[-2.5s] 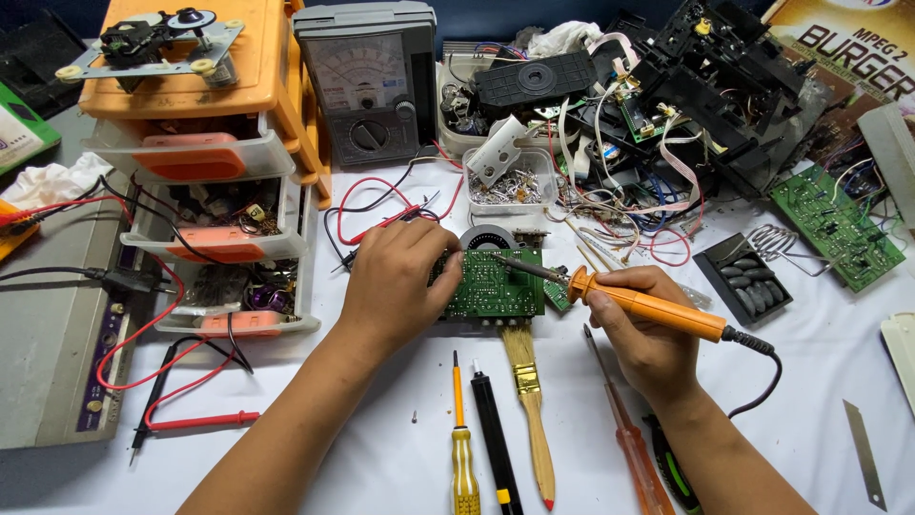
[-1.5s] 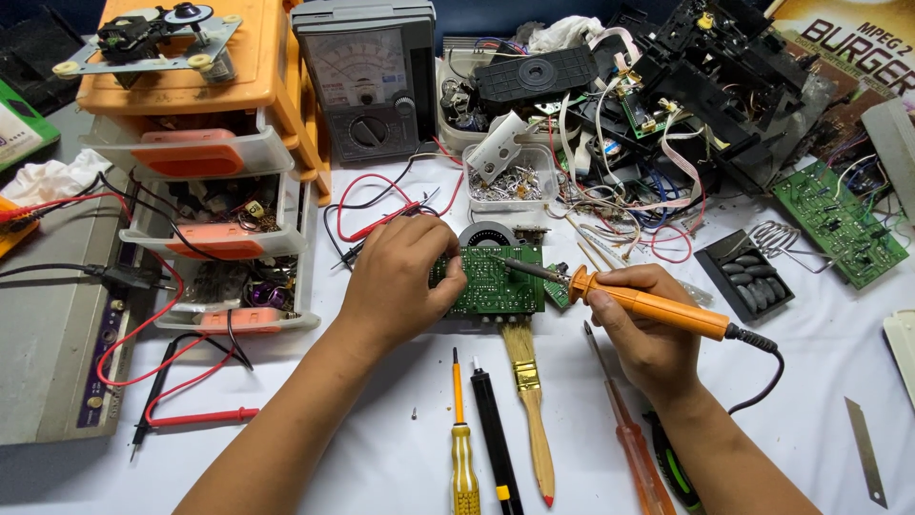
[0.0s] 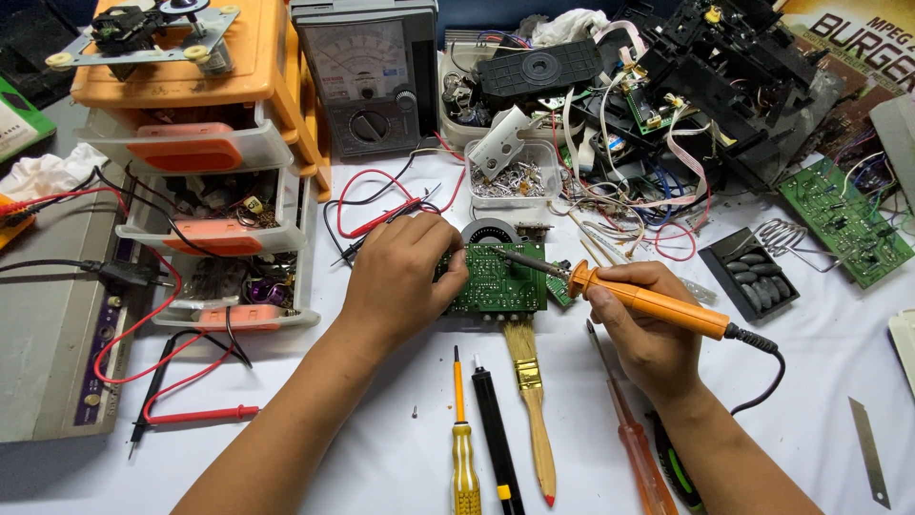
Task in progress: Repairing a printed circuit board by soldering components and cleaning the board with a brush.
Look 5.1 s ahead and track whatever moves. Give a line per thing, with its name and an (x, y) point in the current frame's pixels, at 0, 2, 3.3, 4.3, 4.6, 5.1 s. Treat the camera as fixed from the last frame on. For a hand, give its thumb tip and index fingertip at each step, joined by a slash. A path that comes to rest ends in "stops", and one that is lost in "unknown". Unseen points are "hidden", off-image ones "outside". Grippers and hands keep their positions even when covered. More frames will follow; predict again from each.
orange soldering iron: (636, 298) hidden outside outside stops
left hand: (457, 250)/(455, 248) (445, 242)/(441, 243) (444, 250)/(439, 252) (441, 237)/(437, 234) (447, 248)/(443, 244) (458, 253)/(454, 248)

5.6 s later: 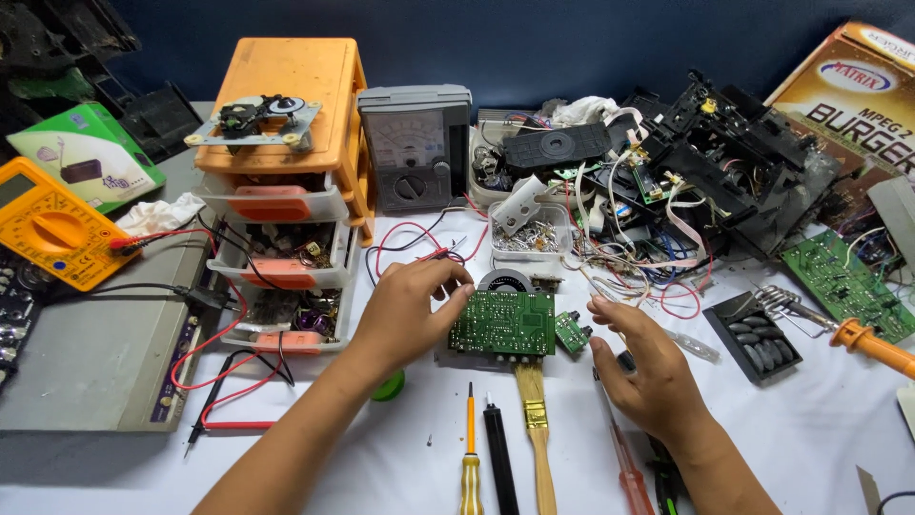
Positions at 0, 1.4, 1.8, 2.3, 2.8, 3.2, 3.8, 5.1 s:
large green circuit board with jacks: (502, 323) (502, 323) (502, 323) (502, 323) (502, 323) (502, 323) (503, 322) (473, 231)
green spool of solder wire: (387, 385) (330, 451) (352, 448) stops
left hand: (469, 291)/(466, 293) (341, 462)/(344, 426) (392, 422)/(385, 370) (488, 298)/(495, 258) (468, 286)/(482, 267) (479, 297)/(489, 276) (471, 372)/(479, 280) (426, 288)/(479, 275)
right hand: (596, 345)/(598, 303) (595, 343)/(597, 302) (596, 342)/(599, 301) (596, 336)/(598, 294) (593, 335)/(594, 293) (605, 322)/(613, 283) stops

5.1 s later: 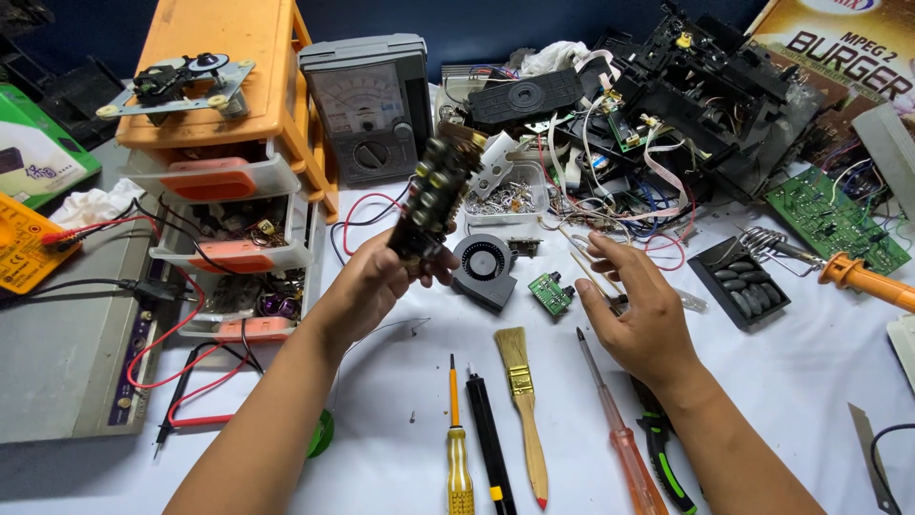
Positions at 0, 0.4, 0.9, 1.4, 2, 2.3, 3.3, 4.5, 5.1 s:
large green circuit board with jacks: (433, 193) (401, 177) (487, 256) (489, 274) (502, 289) (499, 293) (496, 292) (508, 294) (503, 296)
small green circuit board: (550, 295) (550, 295) (550, 295) (557, 297) (572, 287) (570, 285) (577, 268) (525, 320) (524, 327)
left hand: (384, 257)/(447, 242) (330, 225)/(433, 235) (460, 316)/(450, 224) (459, 326)/(460, 240) (469, 335)/(478, 249) (471, 346)/(475, 253) (466, 341)/(473, 261) (511, 338)/(519, 289) (511, 344)/(520, 295)
right hand: (582, 281)/(592, 234) (580, 282)/(590, 237) (584, 278)/(594, 233) (548, 316)/(560, 270) (573, 305)/(574, 277) (573, 303)/(574, 275) (580, 289)/(584, 259) (532, 338)/(539, 281) (530, 344)/(539, 299)

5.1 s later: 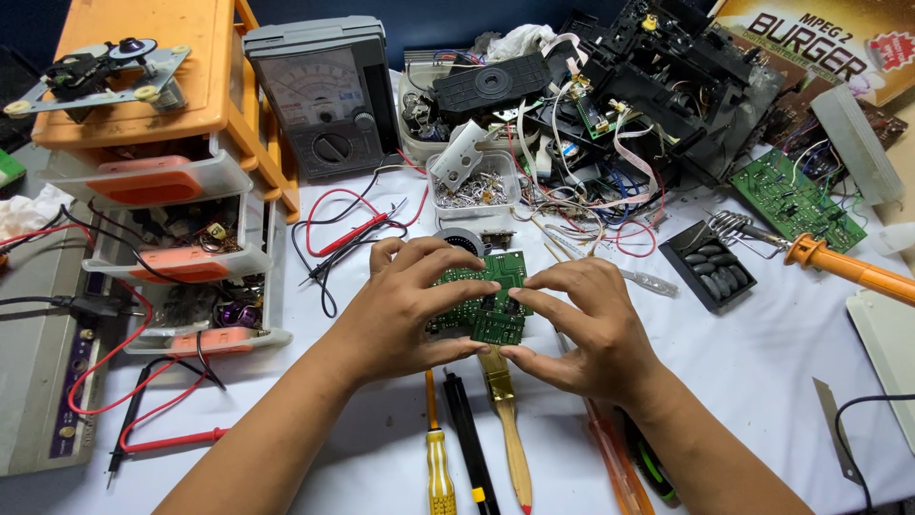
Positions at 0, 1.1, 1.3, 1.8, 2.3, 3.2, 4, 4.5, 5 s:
small green circuit board: (497, 325) (498, 327) (499, 329) (500, 327) (500, 329) (500, 330) (503, 330) (550, 266) (548, 283)
left hand: (485, 342)/(492, 292) (485, 343)/(490, 296) (485, 345)/(489, 299) (486, 344)/(494, 295) (489, 348)/(492, 297) (488, 347)/(492, 295) (482, 336)/(491, 298) (435, 267)/(432, 236) (384, 238)/(386, 239)
right hand: (504, 342)/(512, 295) (503, 345)/(511, 296) (502, 348)/(511, 298) (504, 345)/(514, 296) (500, 349)/(514, 298) (500, 354)/(513, 297) (509, 337)/(512, 297) (563, 284)/(573, 253) (574, 307)/(573, 268)

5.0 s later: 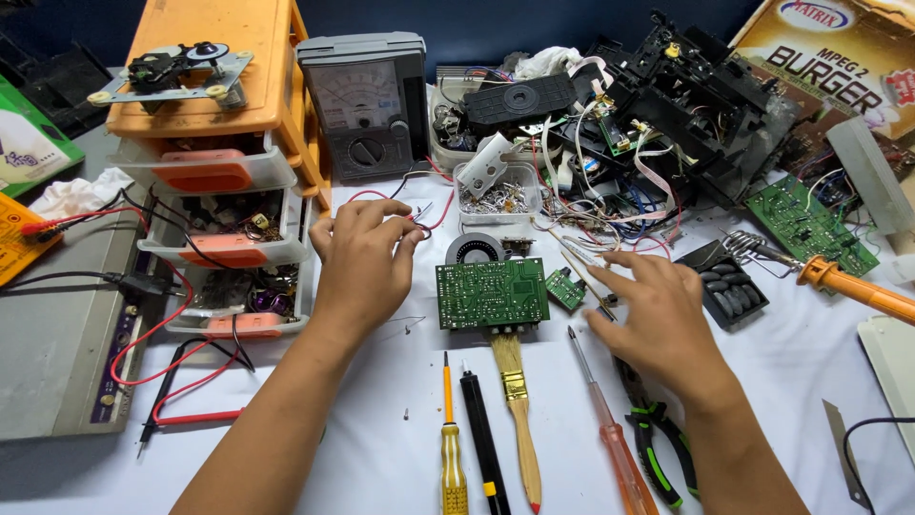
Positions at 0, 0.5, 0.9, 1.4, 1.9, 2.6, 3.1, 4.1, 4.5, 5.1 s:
left hand: (414, 236)/(415, 237) (412, 238)/(412, 240) (419, 244)/(413, 247) (413, 240)/(413, 237) (416, 240)/(413, 238) (403, 241)/(413, 211) (422, 231)/(404, 243) (395, 214)/(403, 210) (404, 207)/(410, 208) (493, 170)/(526, 163)
right hand: (590, 313)/(590, 276) (611, 267)/(617, 285) (602, 267)/(600, 278) (586, 281)/(587, 280) (587, 281)/(591, 283) (590, 274)/(587, 277) (604, 263)/(599, 265) (600, 270)/(592, 251) (588, 278)/(588, 258) (592, 276)/(594, 251)

